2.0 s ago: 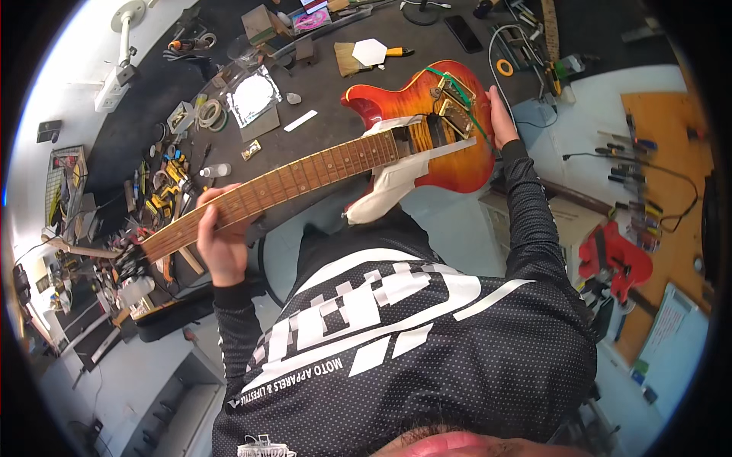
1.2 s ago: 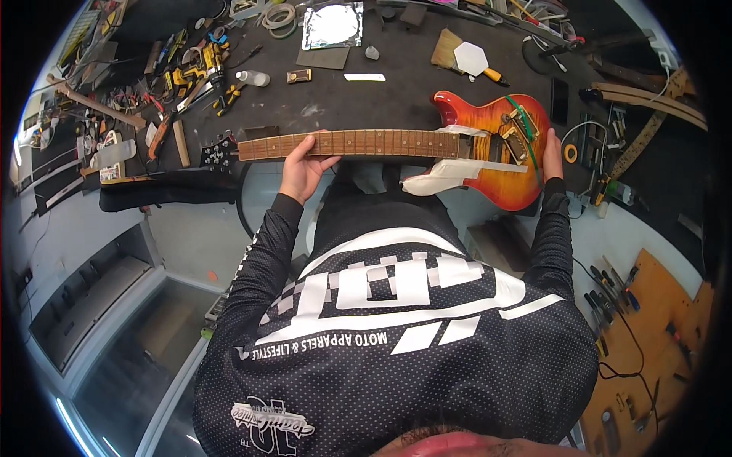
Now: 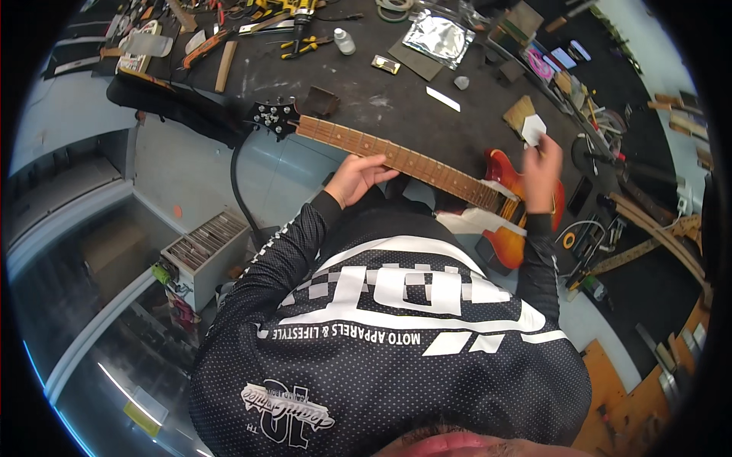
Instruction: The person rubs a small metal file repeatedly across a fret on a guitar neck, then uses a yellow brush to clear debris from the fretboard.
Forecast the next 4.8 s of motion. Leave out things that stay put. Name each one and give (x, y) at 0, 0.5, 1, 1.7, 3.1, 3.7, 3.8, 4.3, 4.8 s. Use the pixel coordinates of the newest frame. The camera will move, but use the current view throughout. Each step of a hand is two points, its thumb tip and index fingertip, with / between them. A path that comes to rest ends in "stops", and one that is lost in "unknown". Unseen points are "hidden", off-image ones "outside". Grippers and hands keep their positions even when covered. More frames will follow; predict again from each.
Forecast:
sunburst electric guitar: (478, 193) (451, 189) (454, 169) (478, 178) stops
small dark neck rest block: (321, 102) (325, 105) (353, 98) hidden (348, 91) stops
left hand: (381, 156)/(392, 153) (391, 168)/(404, 163) (394, 134)/(408, 138) (387, 127)/(401, 129) (373, 181)/(375, 177) (362, 196)/(360, 191) (365, 196)/(364, 190) (372, 208)/(370, 199) (367, 211)/(364, 202)
right hand: (530, 147)/(539, 133) (333, 105)/(330, 82) (358, 96)/(355, 88) (344, 123)/(346, 76) (584, 62)/(581, 55) (617, 103)/(617, 98) (632, 116)/(632, 110) (541, 114)/(540, 109) (536, 139)/(538, 132)

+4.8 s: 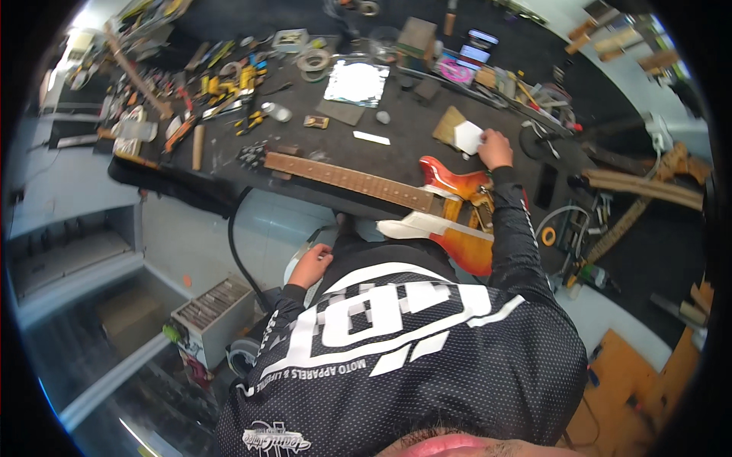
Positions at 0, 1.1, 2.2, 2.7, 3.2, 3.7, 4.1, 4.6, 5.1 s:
yellow-handled brush with white hexagon piece: (463, 135) (472, 119) (478, 120) stops
silver foil bag: (357, 83) (357, 83) (357, 83) (357, 83) (362, 77) (347, 63) (291, 141) (260, 222) (222, 319)
left hand: (332, 256)/(331, 249) (324, 256)/(323, 250) (340, 251)/(338, 243) (338, 257)/(336, 251) (317, 254)/(316, 249) (291, 230)/(292, 225) (271, 184)/(270, 172) (250, 248)/(250, 247) (233, 326)/(233, 329)
right hand: (483, 145)/(484, 137) (487, 134)/(491, 127) (503, 180)/(501, 170) (451, 148)/(447, 138) (348, 104)/(366, 74) (366, 72)/(369, 66) (331, 141)/(320, 138) (309, 203)/(301, 192) (285, 238)/(276, 236)

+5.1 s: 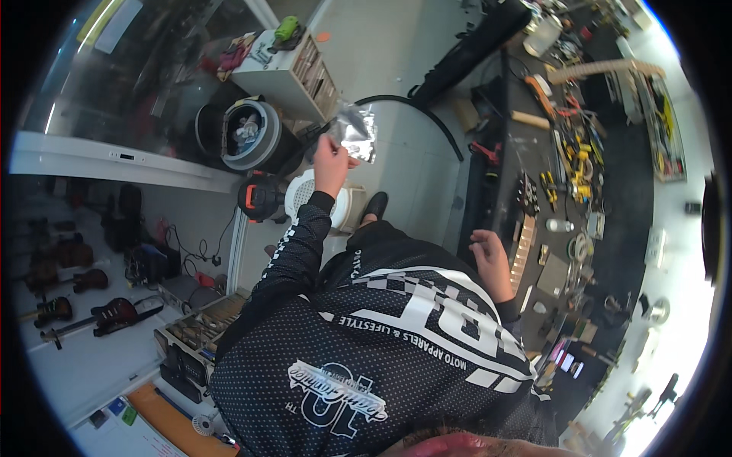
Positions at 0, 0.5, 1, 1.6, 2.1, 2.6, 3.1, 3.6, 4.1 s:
silver foil bag: (353, 133) (240, 140) (247, 129) (247, 129) (247, 129) (247, 129) hidden hidden hidden
left hand: (343, 147)/(338, 147) (241, 146)/(242, 147) (334, 134)/(337, 134) (439, 193)/(444, 187) (434, 198)/(438, 193) (424, 166)/(429, 163) (442, 170)/(448, 169) (456, 192)/(460, 191) (471, 248)/(475, 245)
right hand: (476, 245)/(476, 234) (445, 214)/(444, 208) (439, 198)/(439, 193) (480, 254)/(480, 248) (496, 249)/(495, 243) (482, 219)/(483, 213) (470, 260)/(477, 259) (500, 280)/(517, 288) (495, 274)/(508, 279)

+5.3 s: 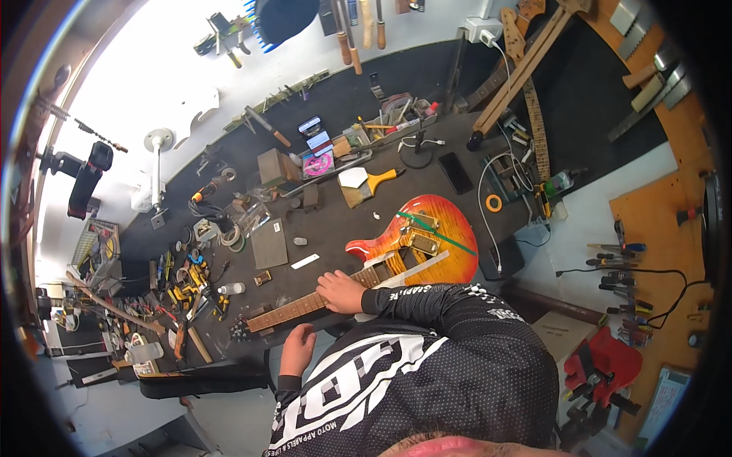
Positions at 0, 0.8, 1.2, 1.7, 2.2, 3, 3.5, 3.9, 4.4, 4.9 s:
left hand: (314, 335)/(311, 327) (320, 338)/(318, 330) (324, 333)/(321, 325) (324, 332)/(322, 325) (317, 332)/(314, 325) (328, 337)/(325, 330) stops
right hand: (330, 305)/(324, 292) (336, 302)/(330, 289) (350, 299)/(339, 284) (355, 295)/(341, 279) (355, 294)/(341, 274) (363, 288)/(348, 272) (353, 294)/(339, 275) (355, 292)/(345, 276) stops

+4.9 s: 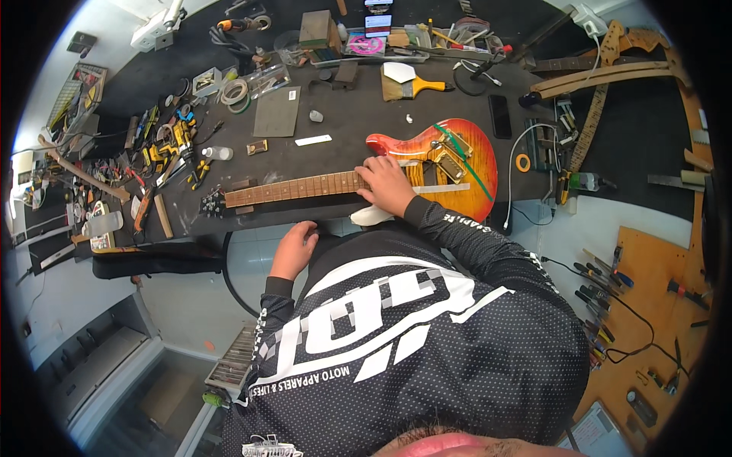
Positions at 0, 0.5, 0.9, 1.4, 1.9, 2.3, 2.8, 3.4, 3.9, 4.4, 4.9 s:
grey sandpaper sheet: (277, 112) (277, 112) (277, 112) (282, 111) (222, 105) (170, 130) (156, 112) (167, 106) stops
left hand: (316, 236)/(314, 225) (318, 234)/(316, 226) (303, 243)/(300, 234) (274, 246)/(272, 237) (234, 229)/(234, 221) (224, 229)/(224, 221) (219, 234)/(220, 228) (184, 194)/(182, 189) (173, 157)/(168, 152) (173, 151)/(168, 155) (180, 181)/(174, 173)
right hand: (361, 192)/(359, 170) (369, 192)/(364, 169) (346, 172)/(342, 156) (295, 127)/(302, 121) (237, 97)/(240, 91) (186, 115)/(175, 116) (164, 103)/(153, 98) (186, 138)/(178, 130) (185, 151)/(182, 149) stops

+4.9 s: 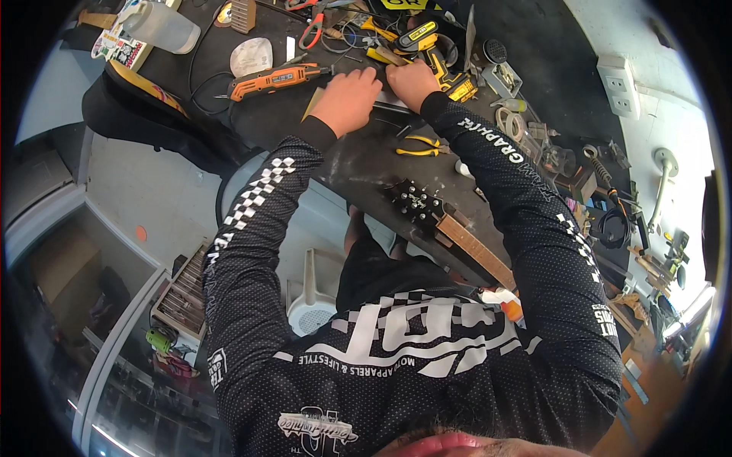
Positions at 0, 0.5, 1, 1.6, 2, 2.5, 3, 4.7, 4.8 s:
long aluminium sanding beam: (380, 107) (276, 168) (298, 207) (543, 314) (558, 349) (581, 394) (567, 398) hidden hidden
thin metal file with yellow handle: (395, 64) (391, 67) (356, 76) (535, 229) (571, 298) (590, 349) (558, 341) (554, 332) (549, 336)
left hand: (365, 106)/(369, 91) (281, 200)/(276, 181) (328, 202)/(331, 199) (525, 316)/(533, 300) (539, 342)/(555, 332) (559, 363)/(569, 356) (541, 350)/(549, 345) (529, 347)/(538, 345) (528, 349)/(539, 343)
right hand: (398, 79)/(398, 78) (397, 83)/(396, 82) (394, 75)/(396, 70) (504, 297)/(509, 274) (513, 337)/(534, 310) (561, 397)/(561, 397) (577, 399)/(574, 402) (604, 386)/(608, 387) (590, 359)/(596, 355)

